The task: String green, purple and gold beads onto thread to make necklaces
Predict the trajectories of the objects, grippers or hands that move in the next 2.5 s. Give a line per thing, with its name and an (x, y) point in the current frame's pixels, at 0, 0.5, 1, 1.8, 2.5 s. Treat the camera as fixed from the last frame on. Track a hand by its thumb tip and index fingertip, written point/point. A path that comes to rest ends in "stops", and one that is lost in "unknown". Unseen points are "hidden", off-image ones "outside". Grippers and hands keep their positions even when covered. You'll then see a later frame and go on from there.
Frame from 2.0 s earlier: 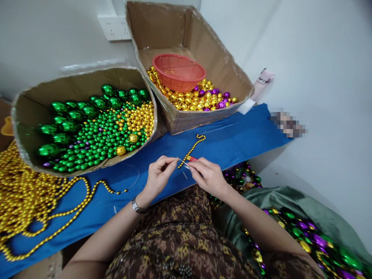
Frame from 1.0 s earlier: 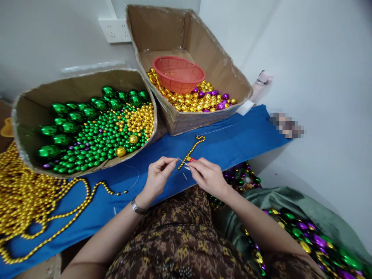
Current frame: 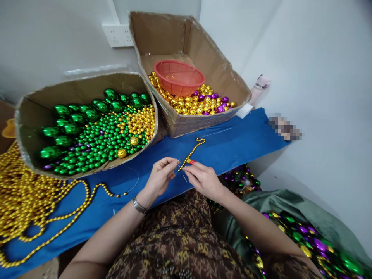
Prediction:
long beading needle: (180, 166) (181, 152) (247, 57) (162, 120) (151, 148)
short gold bead strand with thread: (192, 152) (192, 151) (206, 135) (209, 145) (207, 143)
left hand: (179, 161)/(178, 164) (179, 150)/(177, 153) (183, 142)/(179, 146) (167, 167)/(170, 166) (151, 148)/(156, 143)
right hand: (187, 173)/(180, 169) (189, 154)/(182, 154) (240, 58)/(222, 75) (174, 133)/(173, 137) (159, 152)/(156, 155)

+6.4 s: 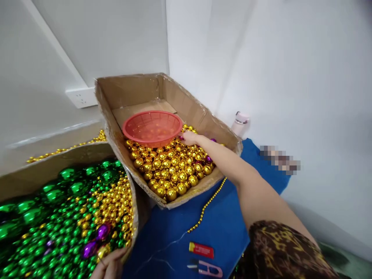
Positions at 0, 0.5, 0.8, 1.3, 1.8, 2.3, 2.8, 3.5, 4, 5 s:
long beading needle: hidden hidden hidden (129, 277) (134, 275) (130, 272) (133, 269) outside (126, 277) (108, 276)
red plastic basket: (153, 128) (165, 130) stops
handful of large purple beads: hidden (198, 143) (199, 144) (190, 135) (106, 227) (107, 243) stops
large purple bead: hidden hidden hidden (185, 162) (167, 170) (151, 178) (105, 219) (62, 217) hidden hidden
right hand: (184, 141)/(179, 134) (200, 145)/(193, 142) (201, 148)/(193, 143) (179, 152)/(174, 140) (99, 235)/(80, 231) (153, 184)/(147, 177) (101, 226)/(95, 217) (58, 229)/(61, 215) (111, 203)/(111, 198) (197, 161)/(185, 151)

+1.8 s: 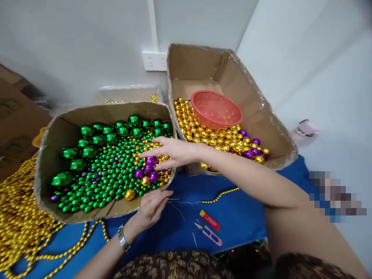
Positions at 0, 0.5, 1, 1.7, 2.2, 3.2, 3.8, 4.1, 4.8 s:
long beading needle: (173, 199) (171, 196) (173, 195) (159, 198) (166, 198) (156, 191) (156, 191) (159, 191) (169, 194)
handful of large purple beads: (151, 164) (150, 174) stops
large purple bead: (209, 145) (191, 145) (165, 155) (127, 145) hidden hidden hidden hidden hidden
pair of large purple beads: hidden hidden hidden hidden hidden (230, 147) (229, 149) (229, 153) (167, 154)
left hand: (165, 198)/(173, 193) (166, 196)/(174, 192) (166, 198)/(173, 193) (156, 199)/(163, 196) (161, 197)/(166, 192) (165, 194)/(165, 188) (162, 194)/(165, 188) (164, 195)/(167, 189) (163, 198)/(170, 194)
right hand: (160, 163)/(148, 155) (192, 151)/(187, 143) (165, 158)/(159, 151) (125, 151)/(126, 143) (173, 146)/(169, 144) (237, 149)/(227, 136) (226, 155)/(223, 146) (226, 158)/(224, 151) (163, 166)/(162, 156)

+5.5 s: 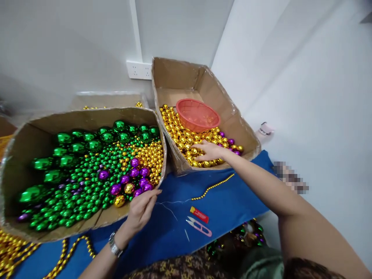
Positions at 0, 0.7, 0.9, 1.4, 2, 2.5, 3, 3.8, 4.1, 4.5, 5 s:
long beading needle: (157, 199) (162, 192) (159, 192) (160, 191) (161, 191) (134, 203) (74, 206) (98, 205) (49, 224) (162, 156) (160, 189)
handful of large gold beads: (199, 153) (155, 169) (139, 175) (138, 185) (138, 185) hidden hidden hidden hidden hidden hidden
handful of large gold beads: hidden hidden hidden (187, 151) (192, 139) (108, 185) (104, 192) hidden hidden hidden hidden
left hand: (155, 196)/(161, 192) (156, 197)/(162, 193) (155, 198)/(162, 192) (156, 198)/(163, 192) (156, 197)/(162, 191) (138, 212)/(148, 205) (92, 217)/(114, 204) (107, 225)/(127, 201) (117, 225)/(137, 219) (129, 208)/(136, 207) (104, 192)/(111, 189)

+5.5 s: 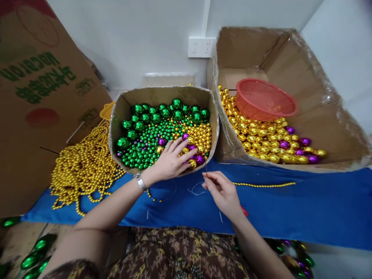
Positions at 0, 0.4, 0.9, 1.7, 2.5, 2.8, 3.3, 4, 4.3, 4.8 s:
long beading needle: (206, 160) (210, 163) (208, 163) (206, 164) (206, 165) (202, 168) (195, 169) (193, 171) (200, 168) (200, 164)
small green bead: hidden hidden hidden hidden hidden hidden (182, 151) (181, 154) (206, 179) (206, 176)
left hand: (188, 163)/(195, 150) (183, 158)/(188, 149) (190, 172)/(198, 159) (176, 143)/(182, 136) (185, 160)/(185, 159) (187, 159)/(189, 159) (182, 149)/(183, 146) (181, 149)/(185, 151) (189, 145)/(193, 140) (194, 150)/(194, 144)
right hand: (206, 180)/(202, 175) (212, 181)/(207, 176) (210, 179)/(205, 175) (209, 182)/(204, 178) (209, 183)/(205, 179) (207, 184)/(203, 180) (204, 186)/(199, 183) (204, 187)/(198, 184) (208, 184)/(204, 180) (209, 183)/(206, 182)

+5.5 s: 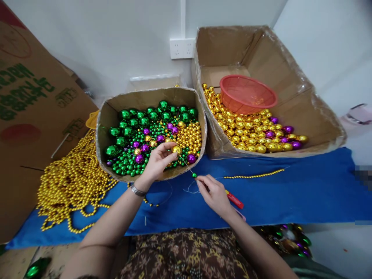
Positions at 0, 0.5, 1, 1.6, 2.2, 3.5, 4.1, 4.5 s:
long beading needle: (188, 166) (188, 170) (186, 171) (187, 171) (188, 165) (173, 165) stops
small green bead: (194, 175) (192, 177) (191, 177) (193, 179) (195, 177) (187, 180) stops
large gold bead: (176, 150) (181, 159) (180, 161) (187, 171) (190, 169) (180, 172) stops
left hand: (178, 153)/(176, 146) (178, 157)/(180, 153) (180, 154)/(179, 158) (184, 170)/(188, 157) (127, 136)/(128, 133) (161, 148)/(162, 148) (163, 153)/(163, 146) (164, 153)/(161, 145)
right hand: (198, 181)/(195, 181) (196, 183)/(194, 184) (194, 184)/(190, 184) (196, 182)/(194, 184) (198, 181)/(196, 182) (191, 184)/(189, 186) stops

